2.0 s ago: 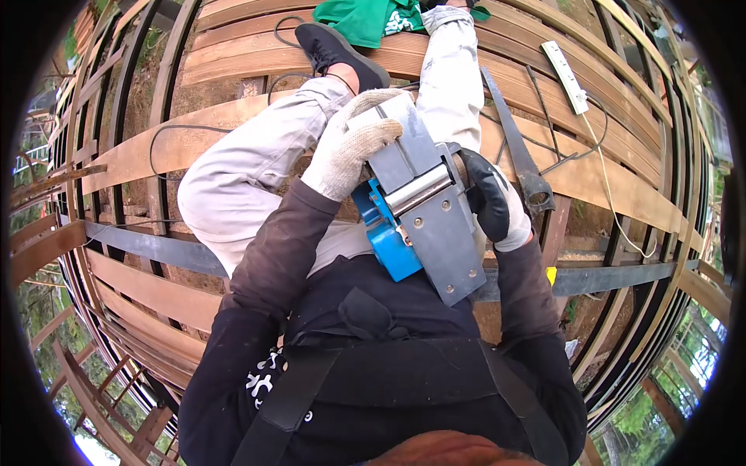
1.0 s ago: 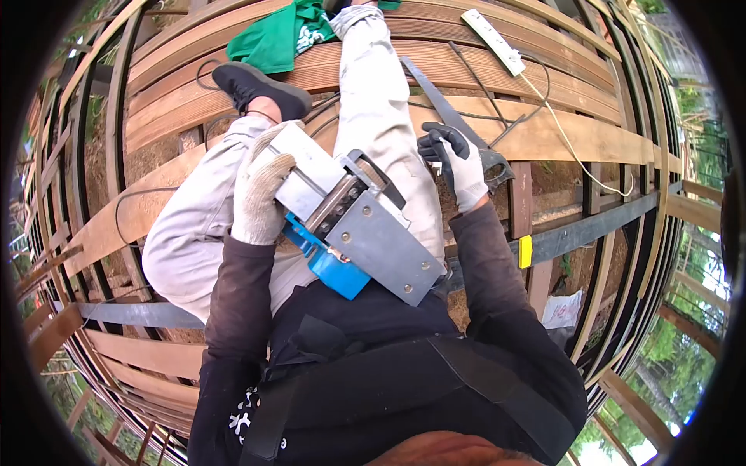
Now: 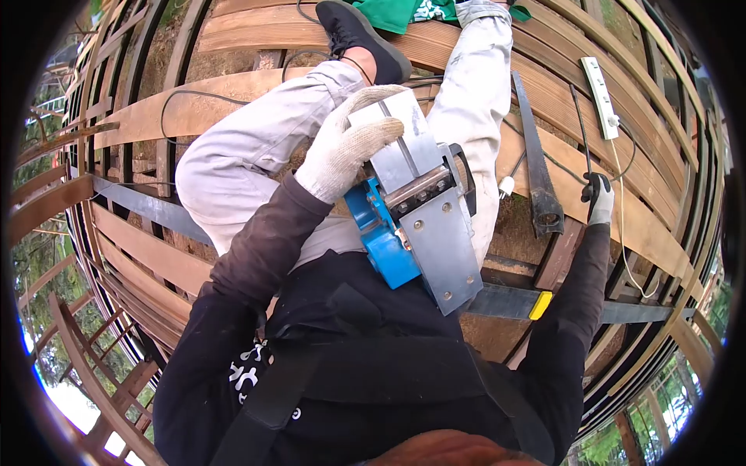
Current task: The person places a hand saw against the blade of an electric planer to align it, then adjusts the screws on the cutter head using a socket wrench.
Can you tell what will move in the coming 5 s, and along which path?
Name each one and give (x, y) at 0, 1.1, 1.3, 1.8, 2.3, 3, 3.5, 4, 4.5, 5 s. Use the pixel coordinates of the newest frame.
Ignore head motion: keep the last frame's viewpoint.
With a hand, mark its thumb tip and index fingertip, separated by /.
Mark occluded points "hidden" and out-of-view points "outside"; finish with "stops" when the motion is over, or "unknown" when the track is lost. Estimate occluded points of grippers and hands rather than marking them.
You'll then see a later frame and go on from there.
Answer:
blue electric planer: (416, 204) (443, 195) (444, 195) (442, 197) (430, 201) (406, 229) (369, 273) (386, 256) (390, 247) (394, 233)
black T-handle socket wrench: (584, 140) (559, 188) (580, 217) (577, 209) (580, 185) (578, 209) (558, 228) (551, 242) (552, 239) (558, 264)
left hand: (394, 126)/(402, 95) (453, 159)/(419, 85) (454, 165)/(418, 85) (454, 169)/(418, 88) (440, 150)/(410, 92) (426, 142)/(425, 104) (371, 216)/(358, 131) (373, 200)/(368, 133) (370, 188)/(364, 121) (368, 161)/(378, 112)
right hand: (594, 171)/(586, 175) (634, 259)/(619, 233) (662, 265)/(647, 256) (659, 243)/(641, 235) (683, 211)/(668, 173) (693, 271)/(669, 218) (661, 281)/(656, 237) (663, 314)/(649, 249) (664, 317)/(652, 254) (673, 346)/(663, 283)

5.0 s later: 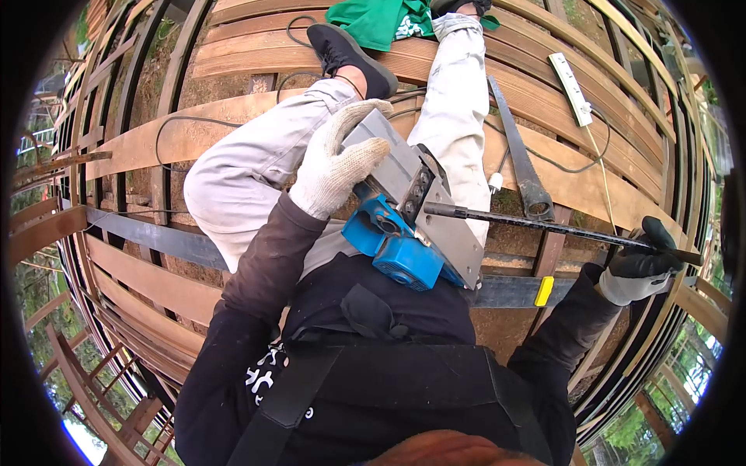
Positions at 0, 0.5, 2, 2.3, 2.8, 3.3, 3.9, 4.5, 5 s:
black T-handle socket wrench: (555, 228) (549, 222) (535, 252) (545, 207) (545, 207) (524, 217) (529, 207) (530, 195) (553, 155)
left hand: (381, 148)/(384, 110) (384, 145)/(385, 108) (368, 167)/(374, 123) (375, 135)/(388, 108) (370, 129)/(381, 107) (370, 128)/(382, 107) (380, 128)/(386, 106) (375, 132)/(387, 107) (404, 138)/(399, 108)
right hand: (677, 263)/(652, 221) (662, 277)/(646, 227) (635, 354)/(658, 262) (664, 305)/(667, 206) (660, 240)/(651, 203) (634, 266)/(638, 224) (636, 248)/(637, 221) (653, 222)/(647, 199) (680, 115)/(645, 67)

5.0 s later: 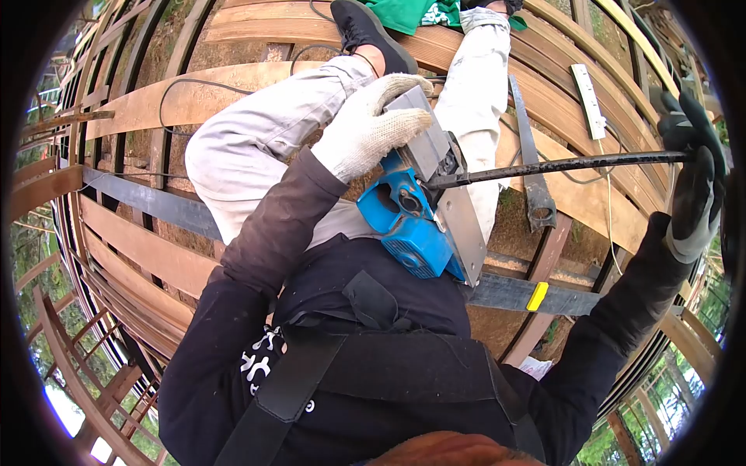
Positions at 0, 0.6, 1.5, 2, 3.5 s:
blue electric planer: (422, 196) (419, 209) (402, 197) (399, 212) (447, 410)
black T-handle socket wrench: (574, 163) (556, 234) (557, 113) (588, 167) hidden
left hand: (429, 122)/(425, 91) (428, 139)/(422, 102) (378, 125)/(377, 95) (335, 186)/(345, 104) (323, 348)/(401, 265)
right hand: (704, 151)/(676, 97) (682, 239)/(662, 205) (572, 144)/(562, 147) (462, 191)/(439, 173) (541, 303)/(586, 240)

